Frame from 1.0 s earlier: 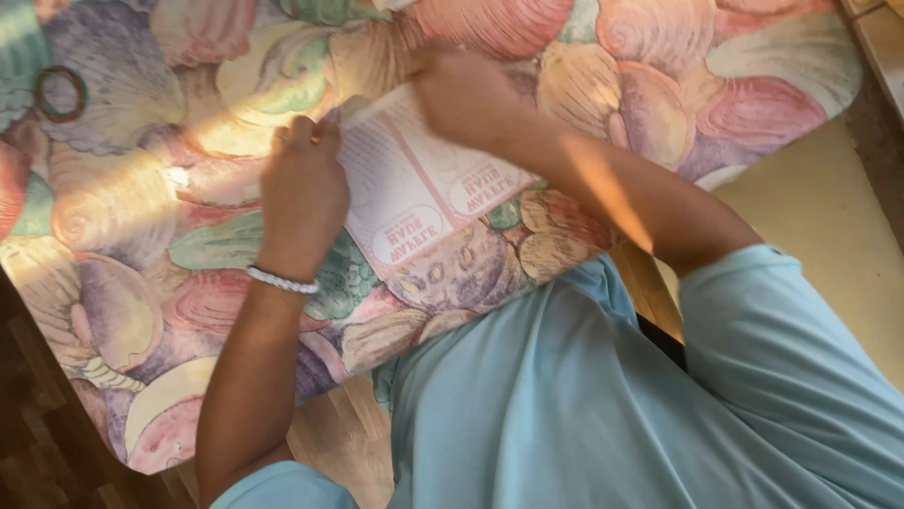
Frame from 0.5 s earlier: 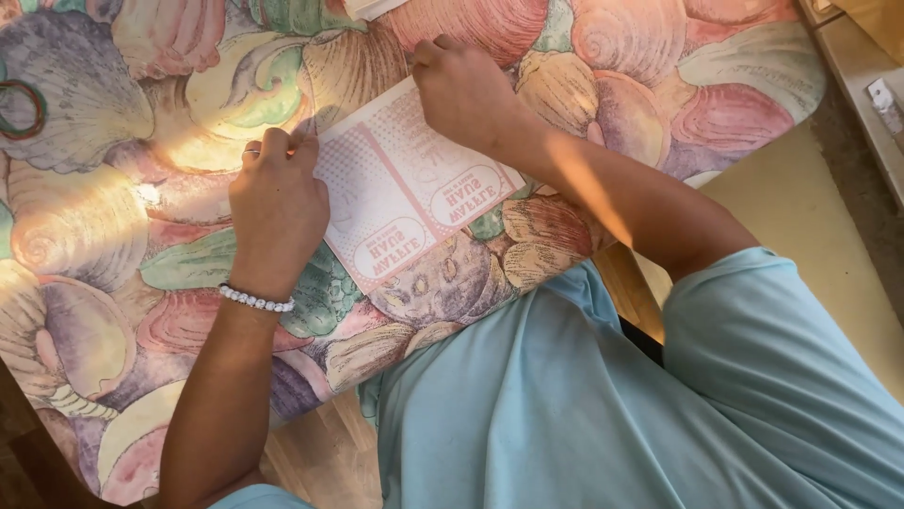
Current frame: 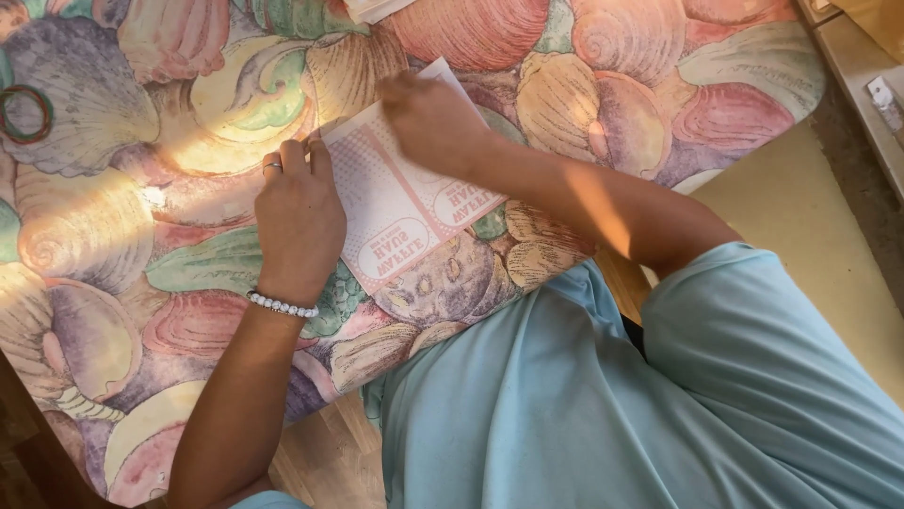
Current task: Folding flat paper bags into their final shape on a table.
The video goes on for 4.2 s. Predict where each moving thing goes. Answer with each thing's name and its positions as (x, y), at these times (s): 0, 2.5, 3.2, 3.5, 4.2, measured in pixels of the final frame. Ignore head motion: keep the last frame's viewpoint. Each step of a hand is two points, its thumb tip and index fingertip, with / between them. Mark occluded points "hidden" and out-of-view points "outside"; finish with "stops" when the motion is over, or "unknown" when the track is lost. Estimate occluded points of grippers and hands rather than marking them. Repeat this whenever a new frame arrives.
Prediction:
white and orange printed paper bag: (415, 177) (452, 166) (441, 195) stops
left hand: (310, 181)/(311, 139) (336, 186)/(328, 156) (347, 176)/(334, 145) (349, 177)/(331, 143) (348, 175)/(330, 136)
right hand: (421, 113)/(408, 129) (328, 81)/(338, 87) (339, 127)/(344, 126) (340, 131)/(347, 128) (360, 134)/(367, 140)

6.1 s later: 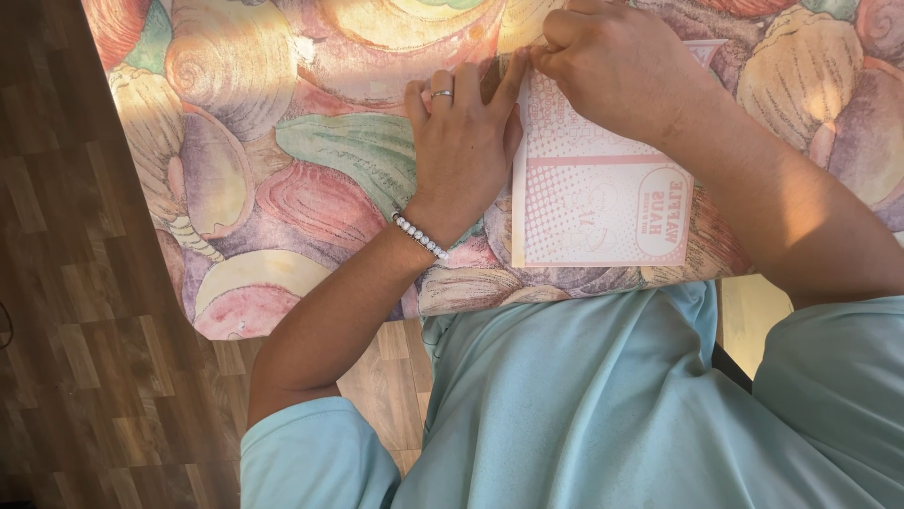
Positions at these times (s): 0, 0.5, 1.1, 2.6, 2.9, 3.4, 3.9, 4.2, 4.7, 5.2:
left hand: (513, 102)/(518, 54) (513, 103)/(517, 50) (503, 101)/(518, 26) (506, 105)/(546, 52) (506, 104)/(549, 50) (502, 103)/(547, 53) (548, 91)/(557, 69) (531, 97)/(568, 48) (549, 91)/(587, 41) (544, 81)/(589, 46)
right hand: (537, 50)/(578, 72) (554, 53)/(558, 63) (575, 57)/(569, 69) (674, 58)/(657, 57) (698, 65)/(642, 54) (693, 69)/(633, 52) (688, 57)/(619, 45) (696, 54)/(680, 72) (694, 49)/(684, 63) (757, 50)/(762, 65)

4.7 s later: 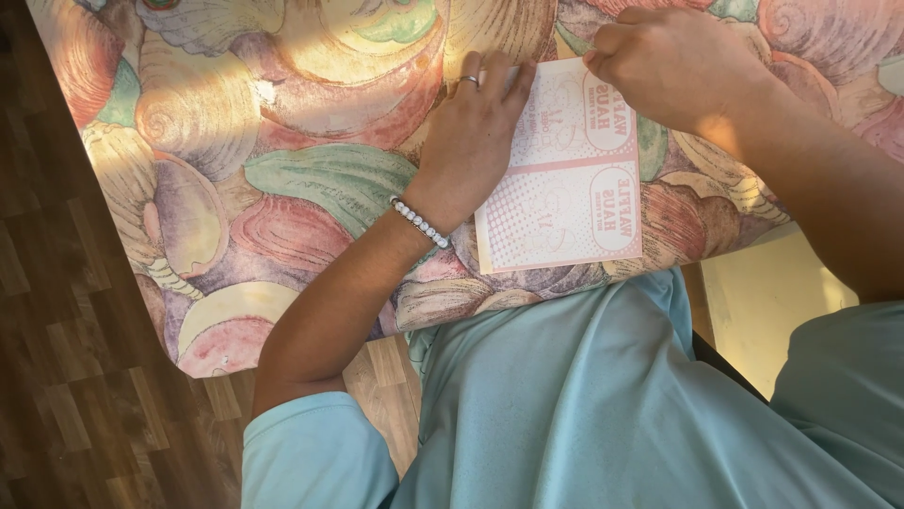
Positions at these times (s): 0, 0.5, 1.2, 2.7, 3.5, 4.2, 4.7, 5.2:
white and orange printed paper bag: (557, 163) (558, 164) (555, 169) (559, 166) (560, 166) (553, 166) (607, 96) (651, 23)
left hand: (496, 110)/(524, 63) (490, 102)/(526, 68) (478, 115)/(504, 74) (509, 116)/(516, 69) (504, 107)/(514, 63) (529, 113)/(503, 70) (582, 41)/(559, 20) (552, 18)/(558, 18)
right hand: (622, 62)/(616, 75) (678, 57)/(685, 70) (640, 88)/(625, 84) (615, 89)/(602, 65) (557, 90)/(555, 95) (609, 86)/(597, 64) (648, 94)/outside (720, 5)/outside

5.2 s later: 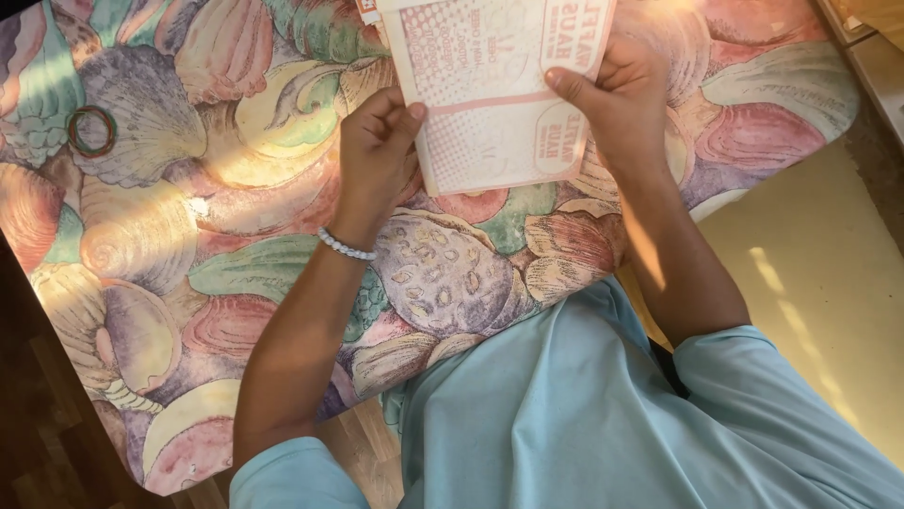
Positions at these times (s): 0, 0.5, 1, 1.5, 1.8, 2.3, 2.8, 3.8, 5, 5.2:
white and orange printed paper bag: (499, 96) (506, 99) (507, 99) (497, 121) (477, 126) (417, 119) (413, 113) (428, 135) (402, 148) (393, 147)
left hand: (419, 107)/(427, 105) (431, 118)/(442, 98) (425, 110)/(435, 94) (378, 86)/(415, 83) (396, 103)/(391, 83) (390, 100)/(348, 57) (366, 97)/(372, 81) (387, 128)/(390, 119) (354, 116)/(353, 104) (343, 113)/(343, 103)
right hand: (546, 74)/(548, 51) (533, 94)/(541, 57) (535, 102)/(542, 72) (550, 87)/(551, 88) (577, 133)/(548, 49) (399, 112)/(395, 58) (446, 90)/(463, 58) (448, 117)/(468, 100) (442, 138)/(478, 110) (445, 151)/(465, 121)

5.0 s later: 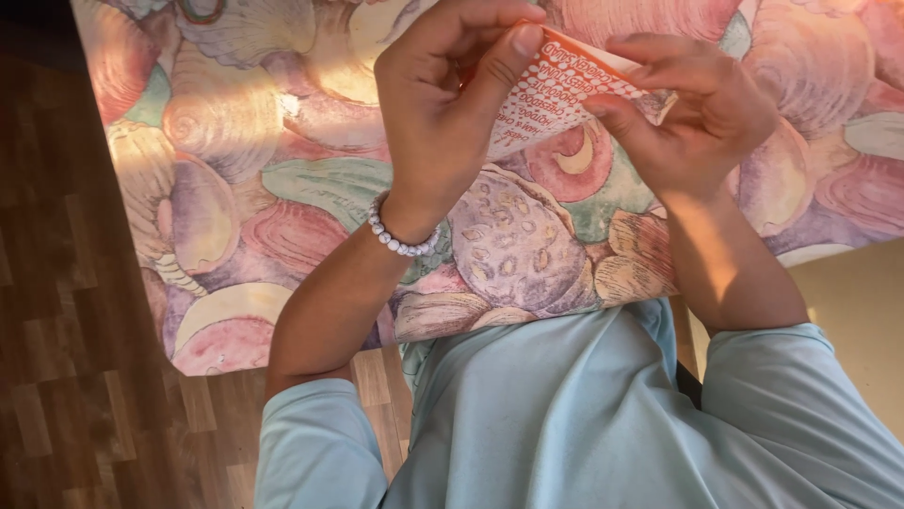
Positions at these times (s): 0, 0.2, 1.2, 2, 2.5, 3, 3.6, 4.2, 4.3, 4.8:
white and orange printed paper bag: (554, 88) (543, 84) (562, 120) (533, 146) (555, 130) (618, 43) (623, 116) (600, 140) stops
left hand: (535, 32)/(537, 19) (525, 25)/(528, 14) (537, 52)/(535, 41) (475, 83)/(458, 68) (494, 68)/(486, 62) (538, 44)/(536, 36) (520, 80)/(520, 84) (533, 187)/(529, 175) (535, 191)/(528, 175) (533, 196)/(540, 161)
right hand: (588, 91)/(642, 70) (585, 106)/(614, 80) (641, 92)/(679, 65) (627, 116)/(642, 93) (672, 94)/(676, 93) (535, 100)/(563, 69) (578, 167)/(563, 163) (575, 199)/(558, 197) (575, 197)/(556, 197) (594, 199)/(574, 191)

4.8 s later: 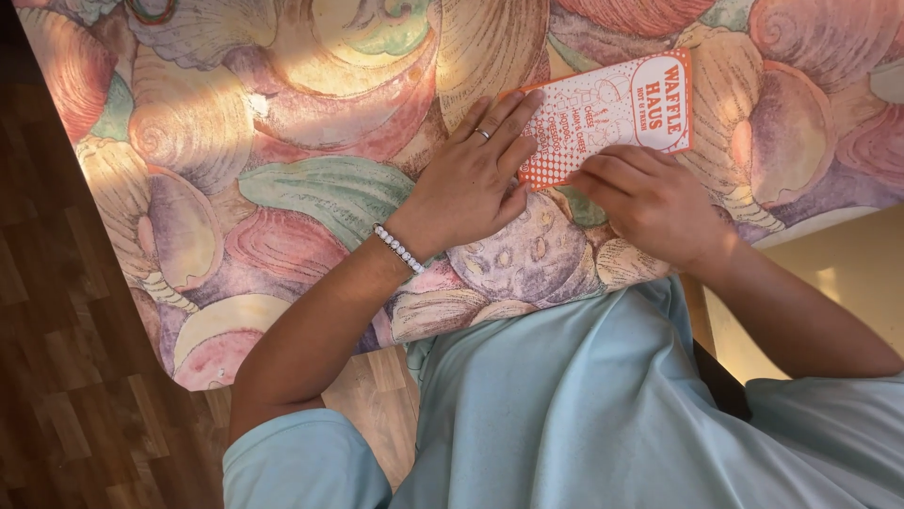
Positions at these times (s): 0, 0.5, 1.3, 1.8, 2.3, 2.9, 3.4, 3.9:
white and orange printed paper bag: (602, 120) (600, 122) (598, 122) (601, 123) (596, 122) (593, 119) (599, 120) (637, 89)
left hand: (528, 184)/(533, 146) (529, 186)/(549, 147) (530, 188)/(564, 139) (540, 196)/(565, 135) (536, 191)/(563, 142) (538, 193)/(550, 141) (541, 145)/(532, 132) (598, 65)/(581, 63)
right hand: (593, 183)/(571, 176) (665, 170)/(621, 166) (689, 159)/(648, 158) (591, 103)/(564, 82) (732, 56)/(694, 41) (666, 144)/(616, 140) (706, 74)/(659, 45) (597, 190)/(632, 128)

